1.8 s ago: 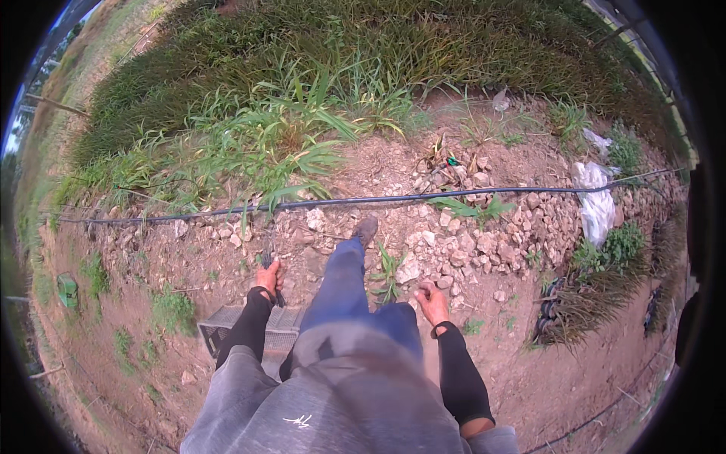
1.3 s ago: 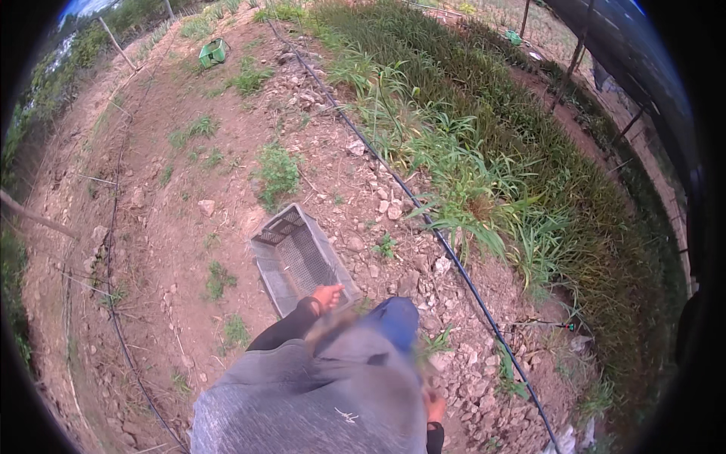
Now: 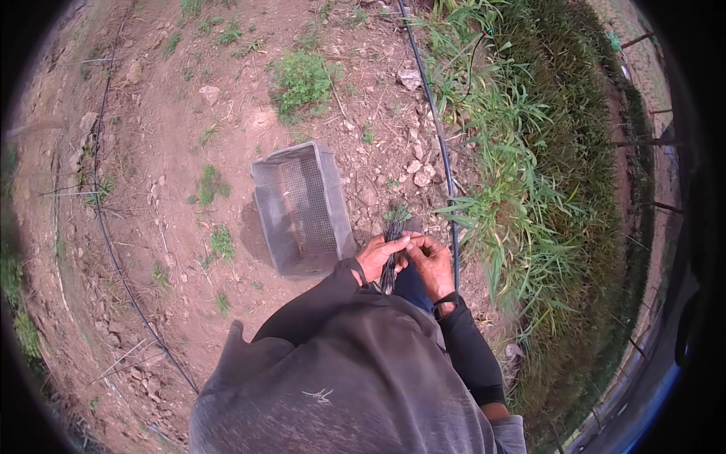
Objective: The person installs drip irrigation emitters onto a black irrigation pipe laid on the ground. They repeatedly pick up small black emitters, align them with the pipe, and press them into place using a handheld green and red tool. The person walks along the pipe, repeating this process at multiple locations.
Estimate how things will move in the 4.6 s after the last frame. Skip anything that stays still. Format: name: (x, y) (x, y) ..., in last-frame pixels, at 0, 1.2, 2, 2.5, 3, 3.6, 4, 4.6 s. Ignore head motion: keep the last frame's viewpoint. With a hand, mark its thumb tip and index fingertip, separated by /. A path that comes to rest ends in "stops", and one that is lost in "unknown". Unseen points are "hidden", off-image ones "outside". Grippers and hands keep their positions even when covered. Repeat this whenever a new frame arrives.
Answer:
bundle of black wire ties: (390, 257) (328, 34) outside outside outside (487, 43) (483, 43) (469, 33)
single black wire tie: (406, 241) (398, 12) hidden hidden hidden (482, 49) (477, 47) (468, 41)
left hand: (406, 237)/(415, 239) (342, 24)/(350, 32) outside outside outside (485, 45)/(488, 47) (477, 45)/(479, 46) (470, 38)/(470, 40)
right hand: (410, 243)/(407, 248) (400, 13)/(400, 14) (442, 65)/(442, 68) (387, 8)/(384, 13) (387, 11)/(385, 12) (479, 54)/(481, 55) (475, 47)/(476, 48) (470, 45)/(471, 47)

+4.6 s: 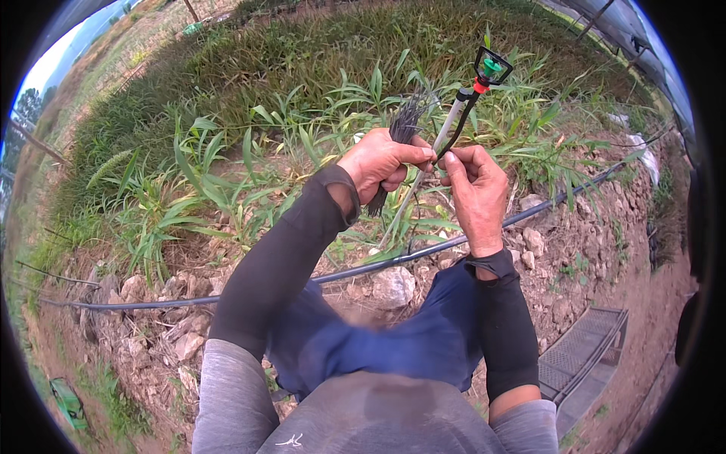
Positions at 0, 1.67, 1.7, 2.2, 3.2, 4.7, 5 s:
bundle of black wire ties: (394, 153) (385, 153) (387, 153) (384, 144) (387, 138) (401, 140) (400, 142)
single black wire tie: (436, 162) (425, 157) (428, 157) (428, 146) (432, 141) (443, 141) (438, 139)
left hand: (429, 152)/(429, 153) (422, 149)/(419, 149) (423, 148)/(420, 150) (417, 140)/(413, 145) (420, 136)/(419, 139) (431, 137)/(433, 135) (429, 131)/(430, 137)
right hand: (453, 157)/(451, 156) (446, 173)/(446, 170) (449, 173)/(449, 170) (451, 159)/(453, 158) (427, 249)/(428, 237) (462, 147)/(461, 140) (448, 138)/(450, 130)

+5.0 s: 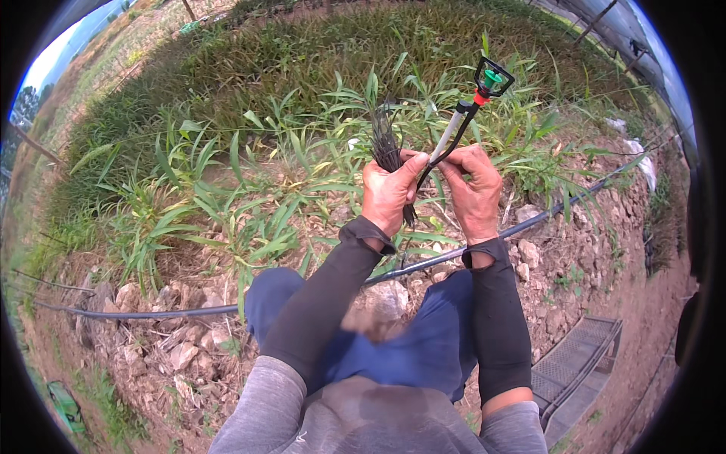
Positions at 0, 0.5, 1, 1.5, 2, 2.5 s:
bundle of black wire ties: (392, 168) (390, 168) (394, 171) (399, 162) (389, 157) (395, 151)
left hand: (424, 157)/(424, 162) (421, 155)/(419, 163) (415, 155)/(418, 160) (420, 148)/(425, 148) stops
right hand: (443, 163)/(446, 155) (440, 167)/(450, 126) (432, 168)/(430, 147) (433, 162)/(436, 127) (437, 166)/(435, 135) (439, 160)/(439, 136)

